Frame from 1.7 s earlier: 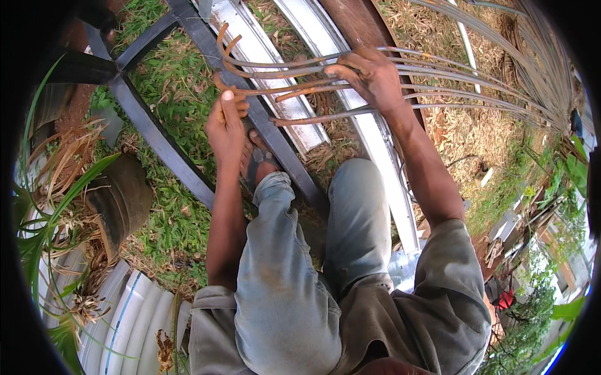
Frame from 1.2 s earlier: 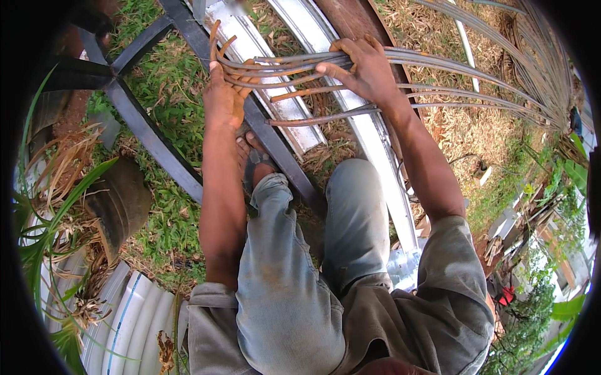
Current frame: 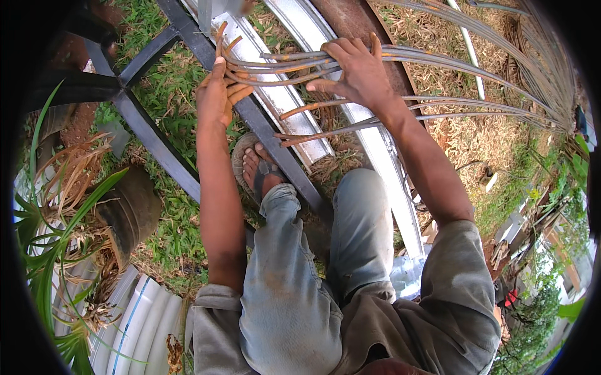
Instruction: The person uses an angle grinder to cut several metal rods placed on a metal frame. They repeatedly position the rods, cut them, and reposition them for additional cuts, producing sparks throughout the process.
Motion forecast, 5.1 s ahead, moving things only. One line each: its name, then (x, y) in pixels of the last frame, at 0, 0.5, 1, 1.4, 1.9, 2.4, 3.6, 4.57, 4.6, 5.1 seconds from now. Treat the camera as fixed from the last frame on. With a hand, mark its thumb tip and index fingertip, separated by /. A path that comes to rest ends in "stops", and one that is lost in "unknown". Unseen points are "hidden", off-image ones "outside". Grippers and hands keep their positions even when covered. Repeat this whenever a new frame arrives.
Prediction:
yellow and black angle grinder: hidden (464, 217) (464, 217) (464, 217) (464, 217) (464, 217) (448, 204) (459, 206) (457, 201) (557, 304)
left hand: (220, 58)/(236, 66) (209, 58)/(232, 65) (236, 49)/(240, 51) (184, 41)/(220, 39) (178, 63)/(217, 56) (381, 75)/(340, 28) (319, 62)/(318, 51) (329, 60)/(328, 54) (330, 61)/(328, 54) (333, 66)/(330, 59)
right hand: (307, 87)/(325, 47) (297, 73)/(313, 52) (299, 74)/(315, 51) (300, 75)/(312, 53) (298, 74)/(311, 52) (316, 66)/(314, 46) (441, 190)/(436, 191) (446, 212)/(446, 204) (446, 210)/(447, 202) (558, 282)/(566, 301)

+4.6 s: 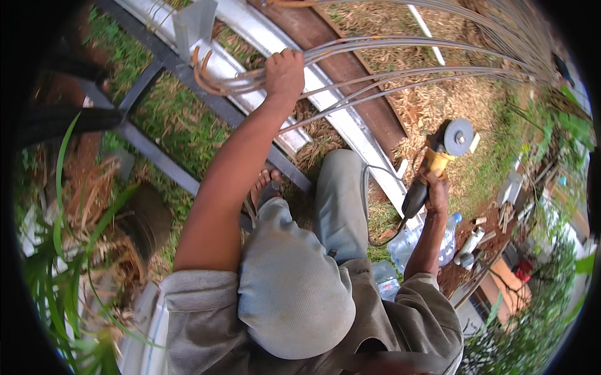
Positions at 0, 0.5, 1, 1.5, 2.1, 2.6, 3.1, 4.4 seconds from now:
bunch of hooked metal rods: (351, 43) (347, 46) (349, 46) (345, 47) (331, 52) (326, 52) (330, 51) (302, 51)
yellow and black angle grinder: (436, 162) (564, 244) (503, 176) (519, 167) (510, 121) outside (330, 14) (300, 58)
left hand: (293, 63)/(291, 58) (298, 67)/(294, 61) (296, 65)/(294, 61) (296, 67)/(293, 61) (301, 68)/(301, 63) (303, 64)/(302, 56) (301, 64)/(302, 60) (302, 159)/(306, 135)
right hand: (426, 172)/(427, 165) (555, 218)/(570, 236) (486, 173)/(503, 174) (504, 167)/(530, 165) (496, 125)/(496, 127) outside (325, 15)/(341, 17) (313, 58)/(319, 59)

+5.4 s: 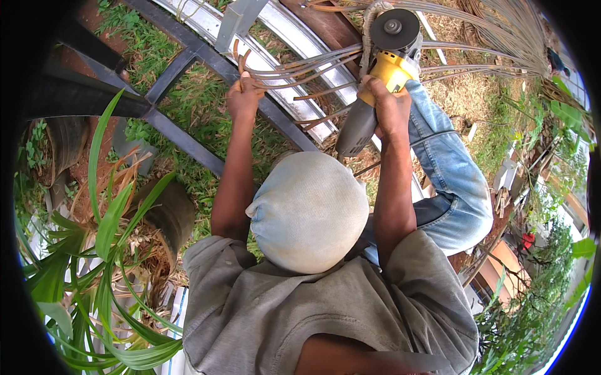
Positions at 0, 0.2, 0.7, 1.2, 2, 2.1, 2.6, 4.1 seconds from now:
yellow and black angle grinder: (383, 80) (386, 83) (366, 87) (328, 104) (315, 104) (314, 105) (315, 99) (321, 114)
left hand: (246, 71)/(258, 82) (242, 67)/(255, 79) (263, 57)/(246, 68) (259, 54)/(248, 59) (267, 56)/(252, 64) (266, 55)/(251, 61) (265, 55)/(255, 63) (266, 56)/(256, 63)
right hand: (368, 79)/(370, 76) (370, 82)/(373, 79) (349, 89)/(354, 86) (315, 119)/(321, 112) (301, 122)/(309, 119) (301, 121)/(309, 120) (301, 118)/(308, 116) (310, 131)/(316, 129)

